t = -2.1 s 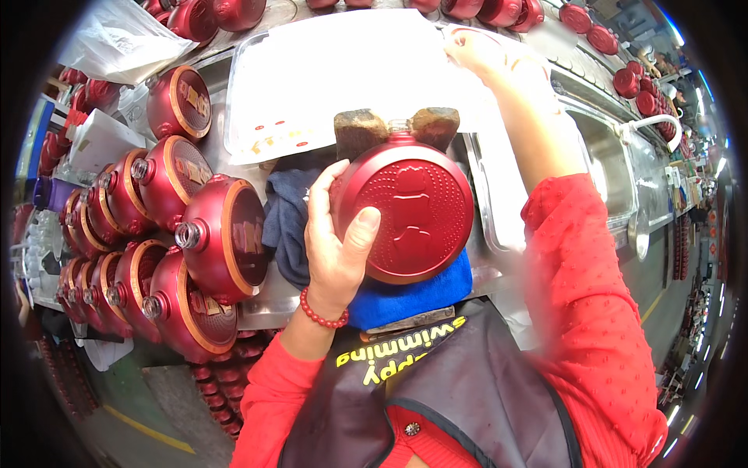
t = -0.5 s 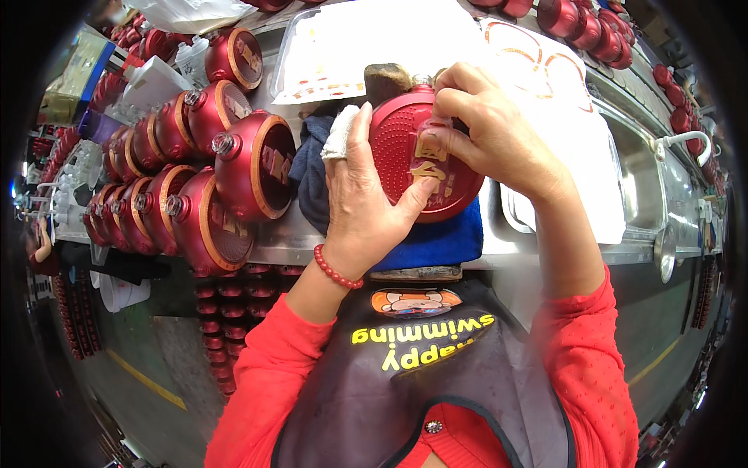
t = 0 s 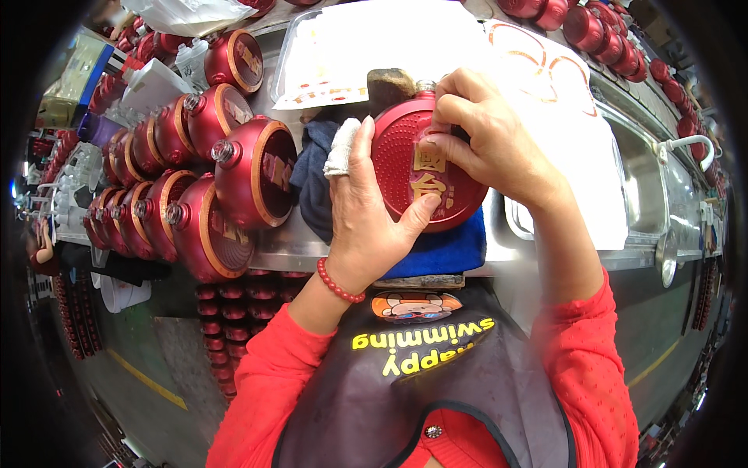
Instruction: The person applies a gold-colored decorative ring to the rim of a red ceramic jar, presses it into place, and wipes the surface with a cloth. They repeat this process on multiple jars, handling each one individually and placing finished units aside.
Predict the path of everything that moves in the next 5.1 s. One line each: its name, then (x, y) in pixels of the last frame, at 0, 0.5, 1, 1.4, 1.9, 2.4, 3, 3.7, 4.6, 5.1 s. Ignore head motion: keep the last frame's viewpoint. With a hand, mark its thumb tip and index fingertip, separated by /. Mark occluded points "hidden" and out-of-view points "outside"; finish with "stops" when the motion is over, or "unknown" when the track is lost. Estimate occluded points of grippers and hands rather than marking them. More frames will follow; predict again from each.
dark green scraper: (460, 133) (460, 133) (457, 131) (498, 135) (492, 151) (500, 131) (493, 135) (477, 184) (416, 157) hidden
left hand: (435, 198)/(366, 118) (434, 199)/(366, 121) (432, 200)/(364, 120) (408, 133)/(378, 109) (422, 130)/(386, 109) (421, 132)/(382, 102) (422, 130)/(383, 105) (421, 234)/(423, 182) (404, 229)/(356, 152) (405, 255)/(403, 227)
right hand: (428, 141)/(442, 123) (428, 139)/(446, 122) (428, 129)/(438, 114) (459, 162)/(451, 119) (456, 177)/(448, 128) (487, 131)/(498, 112) (482, 136)/(492, 119) (457, 196)/(457, 176) (432, 192)/(430, 184) (569, 86)/(556, 70)

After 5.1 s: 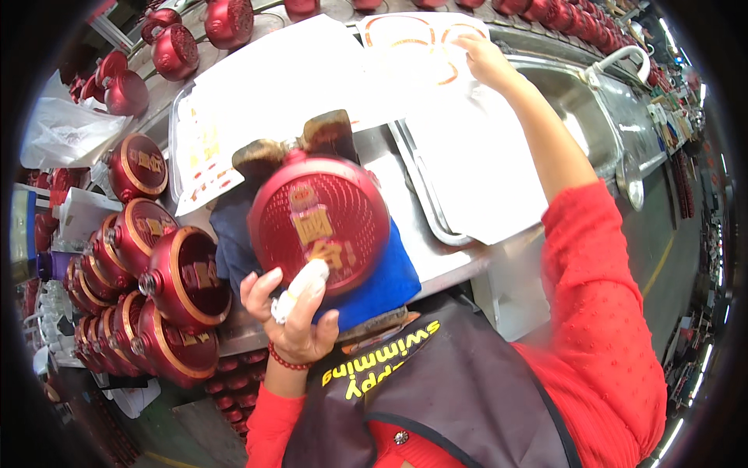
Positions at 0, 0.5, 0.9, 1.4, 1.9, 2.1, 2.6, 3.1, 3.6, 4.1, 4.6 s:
gold ring decal strip: (464, 41) (464, 41) (464, 41) (478, 43) (547, 68) (561, 129) (571, 100) (499, 145) stops
left hand: (336, 310)/(322, 288) (325, 320)/(317, 306) (311, 318)/(301, 303) (304, 324)/(289, 303) (289, 312)/(270, 283) (282, 311)/(261, 282) (285, 303)/(263, 270) (285, 289)/(251, 251) (212, 331)/(192, 317) (209, 364)/(192, 347) (209, 363)/(192, 345)
right hand: (467, 52)/(447, 41) (441, 21)/(433, 15) (508, 57)/(510, 57) (480, 36)/(486, 45) (570, 64)/(567, 68) (564, 132)/(567, 133) (561, 85)/(562, 90) (551, 133)/(550, 132) (594, 101)/(593, 105) (580, 89)/(579, 98) (582, 93)/(589, 100)

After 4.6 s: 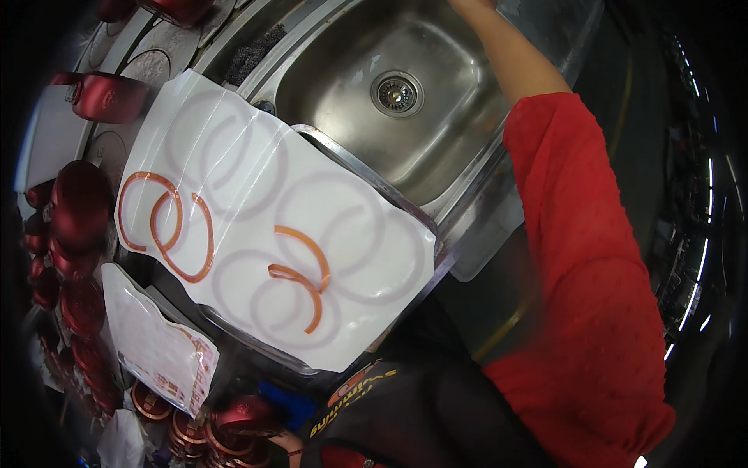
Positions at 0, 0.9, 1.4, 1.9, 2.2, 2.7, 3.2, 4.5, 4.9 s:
dark green scraper: hidden hidden hidden hidden hidden (465, 145) (464, 151) (514, 313) (502, 374)
left hand: (270, 426)/(255, 423) (270, 421)/(255, 418) (277, 428)/(261, 425) (273, 428)/(258, 425) (273, 428)/(258, 424) (271, 427)/(258, 422) (267, 426)/(254, 421) (243, 402)/(233, 388) (247, 398)/(233, 385)
right hand: outside (462, 49)/(441, 37) (447, 56)/(428, 40) (464, 108)/(453, 106) (447, 151)/(440, 160) (433, 131)/(422, 133) (437, 133)/(428, 132) (522, 306)/(514, 297) (513, 372)/(498, 365)

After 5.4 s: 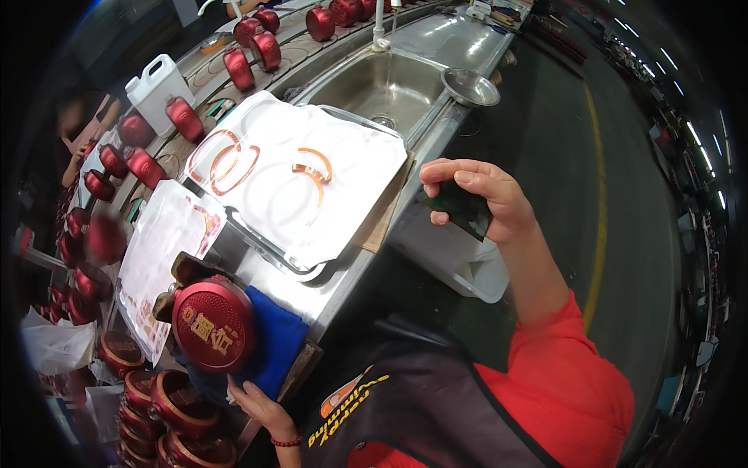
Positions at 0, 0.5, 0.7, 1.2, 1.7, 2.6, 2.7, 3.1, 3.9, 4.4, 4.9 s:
gold ring decal strip: (313, 177) (313, 177) (313, 177) (313, 177) (319, 175) (292, 173) (258, 197) (202, 329) (190, 315) (182, 301) (181, 304)
dark green scraper: (460, 207) (358, 188) (284, 229) hidden hidden hidden hidden hidden hidden hidden hidden
left hand: (244, 383)/(229, 372) (244, 381)/(214, 374) (217, 363)/(193, 353) (191, 345)/(185, 327) (190, 343)/(183, 329) (196, 312)/(169, 311) (191, 293)/(169, 282) (204, 271)/(213, 250) (186, 328)/(193, 331) (183, 309)/(183, 322) (185, 310)/(183, 323)
right hand: (461, 175)/(428, 177) (333, 204)/(347, 204) (275, 247)/(271, 242) (336, 150)/(336, 147) (304, 159)/(309, 153) (299, 135)/(297, 129) (274, 148)/(271, 142) (202, 249)/(194, 241) (211, 286)/(216, 278) (200, 276)/(204, 268) (218, 298)/(187, 291)

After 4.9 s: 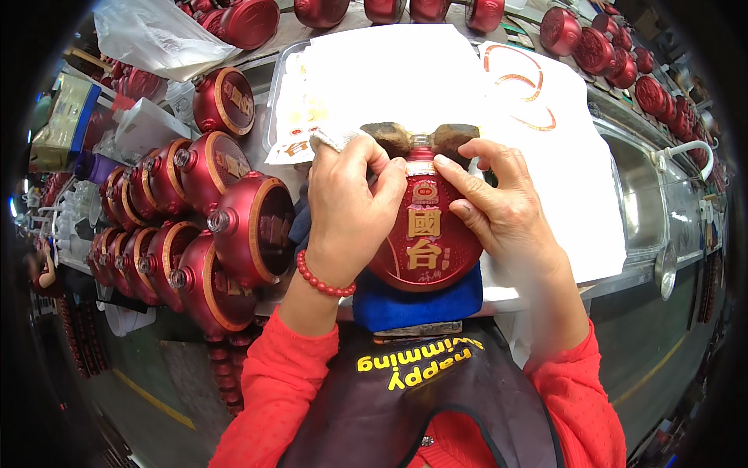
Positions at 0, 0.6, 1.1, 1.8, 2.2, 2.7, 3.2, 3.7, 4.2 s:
gold ring decal strip: (421, 167) (420, 167) (418, 166) (414, 167) (410, 168) (404, 172) (401, 171) (400, 172) (389, 183)
left hand: (398, 165)/(379, 173) (398, 162)/(382, 168) (397, 162)/(382, 167) (391, 167)/(375, 175) (383, 174)/(372, 187) (384, 176)/(375, 194) (378, 173)/(370, 194) (379, 174)/(370, 196) (372, 188)/(365, 203)
right hand: (452, 204)/(438, 164) (449, 203)/(439, 159) (448, 200)/(435, 163) (446, 197)/(433, 163) (446, 195)/(435, 162) (437, 199)/(414, 162) (437, 199)/(413, 162) (437, 201)/(414, 164) (432, 209)/(398, 172)

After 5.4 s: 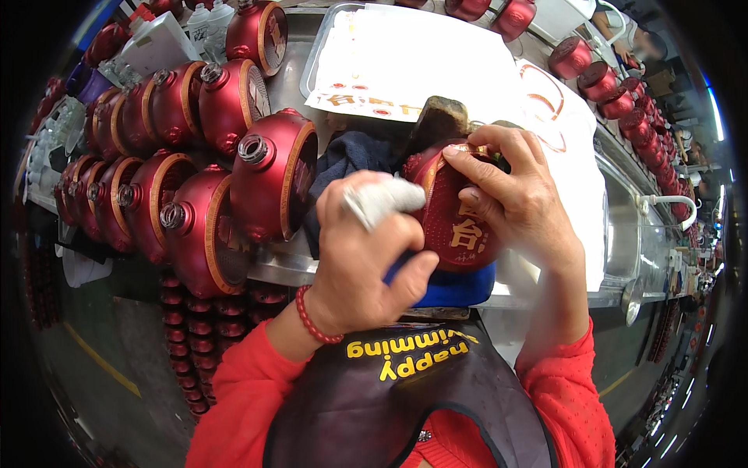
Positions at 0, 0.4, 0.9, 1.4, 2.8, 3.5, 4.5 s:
left hand: (419, 238)/(411, 227) (420, 176)/(410, 166) (426, 179)/(410, 159) (430, 176)/(414, 162) (412, 208)/(398, 204) (405, 210)/(403, 224) (409, 217)/(399, 224)
right hand: (467, 192)/(454, 158) (469, 195)/(453, 154) (467, 197)/(449, 155) (467, 194)/(449, 154) (478, 205)/(471, 154) (457, 192)/(439, 155) (453, 203)/(435, 170)

